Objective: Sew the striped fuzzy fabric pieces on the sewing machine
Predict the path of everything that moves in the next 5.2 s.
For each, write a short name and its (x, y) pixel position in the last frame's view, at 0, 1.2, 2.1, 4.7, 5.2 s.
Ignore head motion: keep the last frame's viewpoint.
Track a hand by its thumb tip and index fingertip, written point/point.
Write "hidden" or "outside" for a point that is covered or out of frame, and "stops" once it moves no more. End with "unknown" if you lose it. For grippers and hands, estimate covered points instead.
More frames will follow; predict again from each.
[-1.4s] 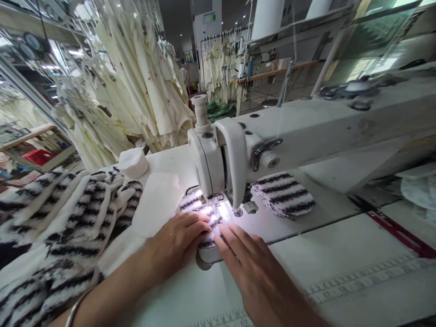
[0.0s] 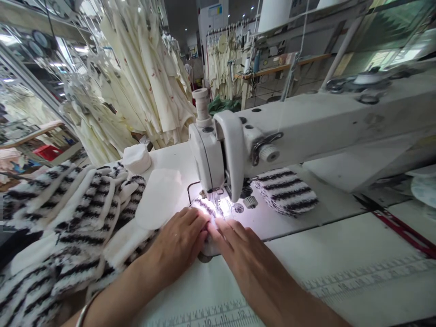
striped fuzzy piece with white backing: (203, 218) (209, 223) (198, 197) hidden outside
left hand: (203, 229)/(210, 227) (214, 249)/(220, 248) (203, 221)/(215, 212) unknown
right hand: (235, 250)/(211, 232) (274, 268)/(233, 237) (244, 225)/(222, 217) unknown

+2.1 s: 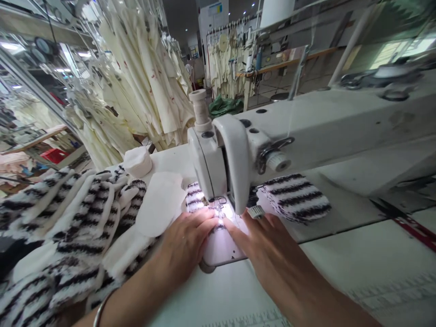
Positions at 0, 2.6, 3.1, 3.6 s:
striped fuzzy piece with white backing: (200, 203) hidden outside outside

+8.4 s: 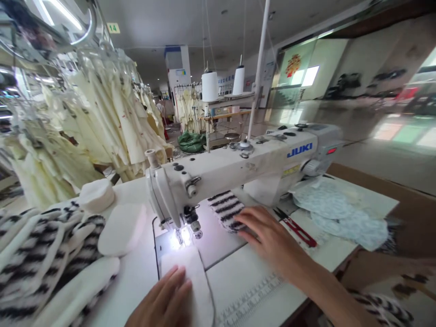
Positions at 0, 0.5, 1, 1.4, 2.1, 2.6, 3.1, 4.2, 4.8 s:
striped fuzzy fabric piece: (228, 210) (225, 220) (185, 309) (171, 324) (169, 315) (173, 306) (178, 277) (173, 278) (170, 263)
right hand: (244, 228)/(236, 228) (243, 245)/(230, 253) (200, 301)/(190, 285) (192, 309)/(177, 288) (196, 306)/(176, 278) (197, 295)/(184, 272) (198, 270)/(178, 253) (205, 262)/(187, 277) (198, 306)/(180, 285)

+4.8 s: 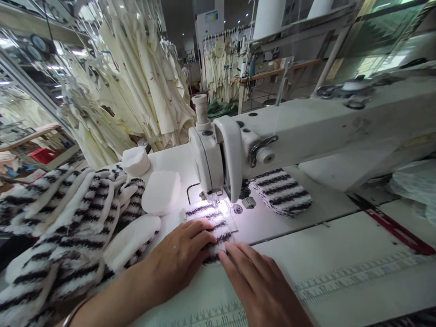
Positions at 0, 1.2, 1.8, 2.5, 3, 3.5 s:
striped fuzzy fabric piece: (210, 231) (203, 217) (202, 227) (207, 224) (207, 222) (204, 205)
left hand: (206, 247)/(218, 244) (197, 220)/(209, 219) (193, 229)/(208, 227) (215, 243)/(219, 241) (220, 250)/(227, 250) (212, 233)/(226, 226)
right hand: (244, 278)/(220, 253) (236, 251)/(211, 225) (243, 252)/(215, 230) (272, 250)/(231, 229) (255, 266)/(224, 242) (250, 239)/(223, 225)

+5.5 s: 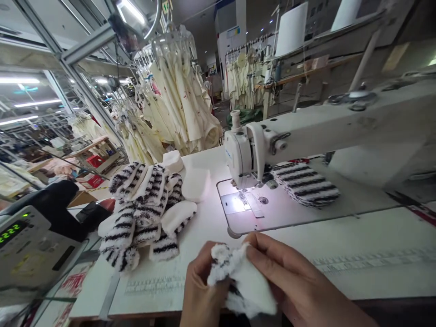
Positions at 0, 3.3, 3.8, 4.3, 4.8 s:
striped fuzzy fabric piece: (235, 277) (122, 229) stops
striped fuzzy fabric piece: (305, 183) (305, 183) (314, 176) (260, 254) (241, 254)
white fabric piece: (196, 183) (203, 185) (213, 197) (229, 215) hidden
left hand: (234, 265)/(232, 265) (207, 190)/(205, 193) unknown
right hand: (243, 235)/(247, 261) (342, 193)/(328, 190) (340, 165)/(330, 170) (284, 250)/(267, 227) (263, 246)/(245, 234)

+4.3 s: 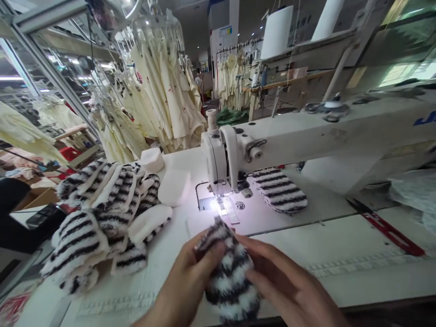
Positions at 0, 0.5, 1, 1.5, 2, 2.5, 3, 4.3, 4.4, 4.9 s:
striped fuzzy fabric piece: (228, 271) (212, 263) (211, 250) (216, 246) (221, 230) (218, 227) (217, 226) (211, 202) (210, 200) (210, 207)
left hand: (230, 242)/(234, 244) (205, 229)/(206, 224) (207, 220)/(203, 226) (206, 225)/(215, 214) (210, 224)/(223, 209) (208, 221)/(217, 217) (205, 231)/(206, 236) (208, 219)/(221, 215) (206, 219)/(222, 211) (210, 207)/(218, 210)
right hand: (252, 267)/(238, 240) (234, 257)/(218, 243) (238, 251)/(218, 231) (239, 247)/(221, 233) (242, 229)/(221, 212) (245, 225)/(220, 217) (239, 218)/(234, 230) (244, 233)/(221, 215) (244, 232)/(220, 213) (242, 223)/(224, 212)

